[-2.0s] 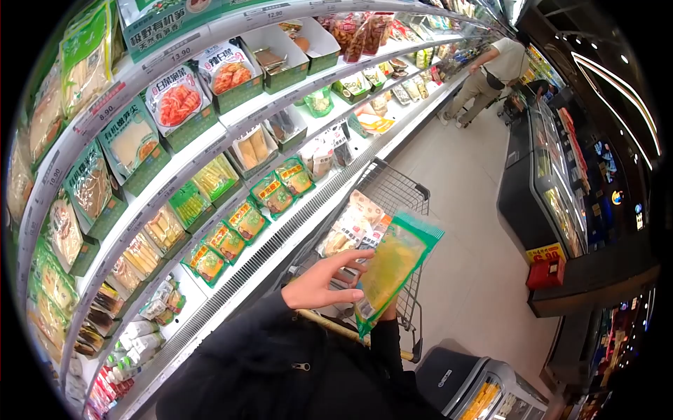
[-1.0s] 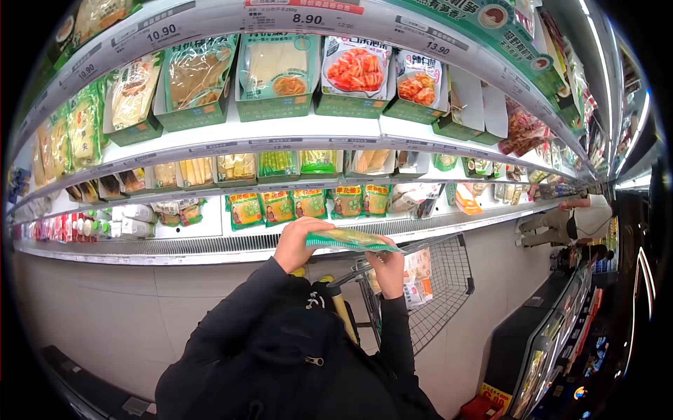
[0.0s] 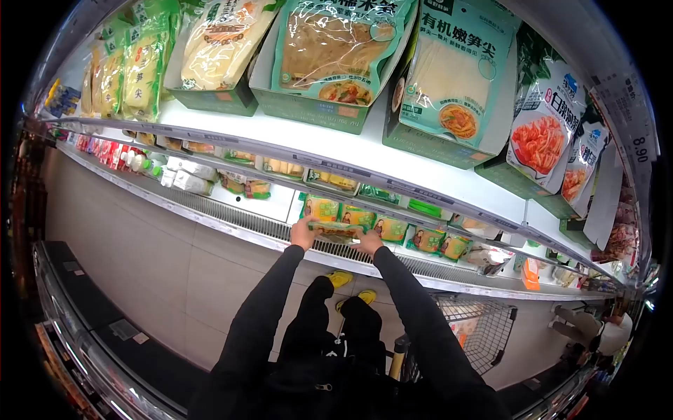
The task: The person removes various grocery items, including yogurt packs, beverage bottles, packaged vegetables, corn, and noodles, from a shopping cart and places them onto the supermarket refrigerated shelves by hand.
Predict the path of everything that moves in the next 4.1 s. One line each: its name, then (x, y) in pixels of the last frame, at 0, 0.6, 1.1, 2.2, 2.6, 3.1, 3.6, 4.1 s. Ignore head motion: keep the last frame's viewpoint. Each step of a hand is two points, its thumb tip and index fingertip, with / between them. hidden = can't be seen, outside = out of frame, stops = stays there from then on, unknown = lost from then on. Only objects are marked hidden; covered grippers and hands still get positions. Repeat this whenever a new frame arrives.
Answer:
green and yellow pickled cabbage pack: (336, 231) (326, 213) (331, 211) stops
wire shopping cart with yellow handle: (463, 336) (463, 336) (463, 336) (453, 351) (464, 357) (475, 358) (484, 356) (493, 354)
left hand: (320, 231)/(316, 219) (330, 247)/(329, 228) (421, 295)/(423, 285) (419, 372)/(432, 362) (434, 373)/(447, 362) (456, 370)/(466, 363) (469, 369)/(478, 360) (481, 366)/(490, 356)
right hand: (353, 228)/(362, 229) (384, 263)/(380, 256) (460, 342)/(463, 339) (430, 400)/(420, 402) (443, 399)/(436, 402) (463, 397)/(456, 401) (475, 392)/(466, 395) (484, 389)/(477, 392)

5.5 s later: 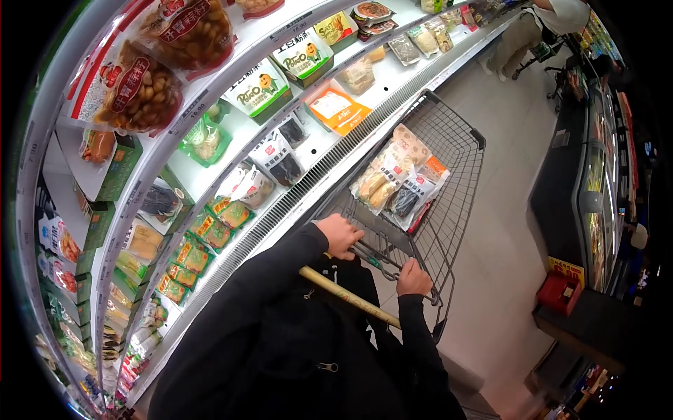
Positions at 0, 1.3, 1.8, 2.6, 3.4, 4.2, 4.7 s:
wire shopping cart with yellow handle: (405, 199) (448, 169) (468, 158) (449, 153) stops
black corn pack: (411, 196) (411, 196) (411, 196) (410, 193) (442, 179) (441, 157) (381, 135)
left hand: (350, 255)/(354, 234) (381, 225)/(385, 207) (406, 223)/(403, 200) (419, 198)/(412, 186) (435, 169)/(420, 164) (468, 179)/(458, 147) (368, 147)/(366, 139)
right hand: (411, 259)/(410, 269) (584, 236)/(576, 240) (580, 219)/(563, 207) (429, 192)/(432, 196) (458, 180)/(454, 180) (485, 172)/(472, 179) (406, 158)/(403, 160)

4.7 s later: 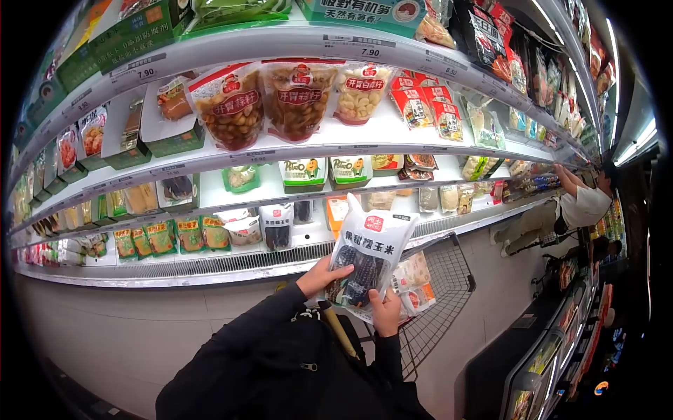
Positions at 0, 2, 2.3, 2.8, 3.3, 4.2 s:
black corn pack: (366, 259) (306, 222) stops
left hand: (352, 267)/(354, 260) (296, 226)/(292, 214) (310, 243)/(312, 238) (390, 314)/(394, 302) (363, 324)/(368, 319) (391, 315)/(379, 307)
right hand: (372, 288)/(370, 288) (314, 230)/(311, 220) (322, 230)/(319, 225) (398, 332)/(401, 330) (390, 350)/(390, 353) (396, 341)/(397, 346)

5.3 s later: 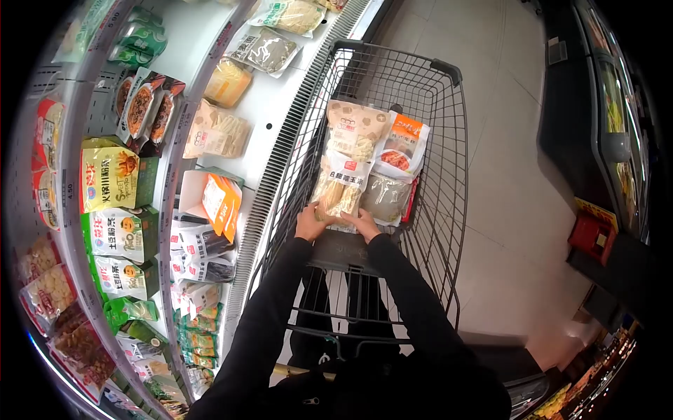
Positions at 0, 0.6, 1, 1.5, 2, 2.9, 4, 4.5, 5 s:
wire shopping cart with yellow handle: (379, 189) (379, 189) (379, 189) (379, 189) (379, 189) (379, 189) (379, 189) (359, 214) (347, 215)
white corn pack: (341, 189) (325, 243) (230, 302) (223, 325) (203, 298) stops
left hand: (334, 220)/(317, 203) (276, 283)/(275, 236) (175, 376)/(153, 348) (189, 356)/(189, 344) (194, 340)/(193, 332) (183, 331)/(182, 332) unknown
right hand: (342, 212)/(347, 208) (323, 319)/(338, 273) (227, 367)/(221, 329) (204, 366)/(203, 349) (190, 322)/(196, 319) (201, 353)/(192, 345) (294, 370)/(306, 371) (300, 364)/(312, 365) (285, 367)/(300, 366)

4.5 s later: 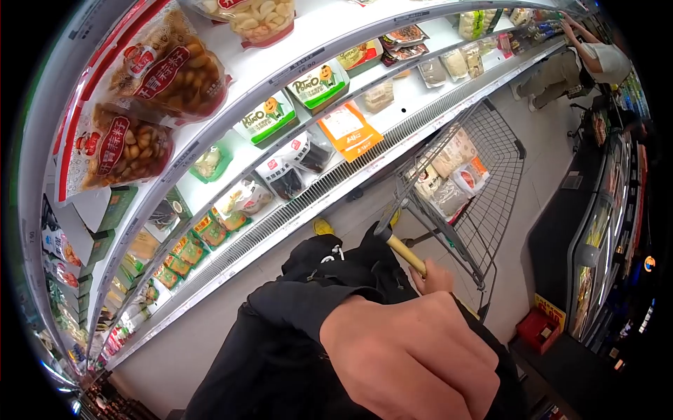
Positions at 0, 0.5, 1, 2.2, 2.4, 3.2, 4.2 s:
wire shopping cart with yellow handle: (457, 194) (466, 186) (473, 185) (496, 188) (500, 187) (550, 211) (547, 203)
left hand: outside/(444, 412) (567, 351)/(559, 344) (605, 331)/(599, 345) (597, 264)/(591, 263) (585, 235)/(580, 234) (507, 239)/(518, 220) (499, 236)/(507, 225)
right hand: (413, 269)/(426, 270) (418, 259)/(431, 261) (425, 257)/(431, 253) (470, 251)/(475, 250) (468, 251)/(472, 251) (522, 231)/(525, 204) (618, 331)/(624, 323)

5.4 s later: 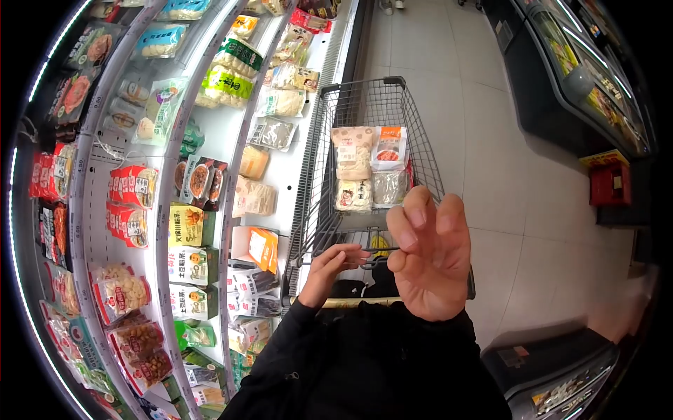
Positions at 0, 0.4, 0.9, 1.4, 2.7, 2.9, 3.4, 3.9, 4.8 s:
wire shopping cart with yellow handle: (373, 178) (382, 186) (374, 190) (341, 180) (375, 141) (372, 138) (374, 144) (379, 150) (379, 150)
orange and white rice cake pack: (390, 148) (390, 148) (390, 148) (390, 148) (390, 148) (390, 148) (390, 148) (390, 148) (393, 122)
left hand: (342, 252)/(358, 245) (350, 250)/(368, 245) (351, 248)/(370, 247) (326, 256)/(324, 236) (406, 54)/(383, 53) (424, 64)/(410, 68) (410, 100)/(405, 84) (377, 170)/(373, 167) (386, 140)/(380, 142)
right hand: (399, 266)/(447, 229) outside outside (389, 246)/(384, 219) (375, 201)/(385, 188) (375, 202)/(384, 184) (380, 212)/(385, 190) (389, 157)/(391, 159) (402, 133)/(406, 135)

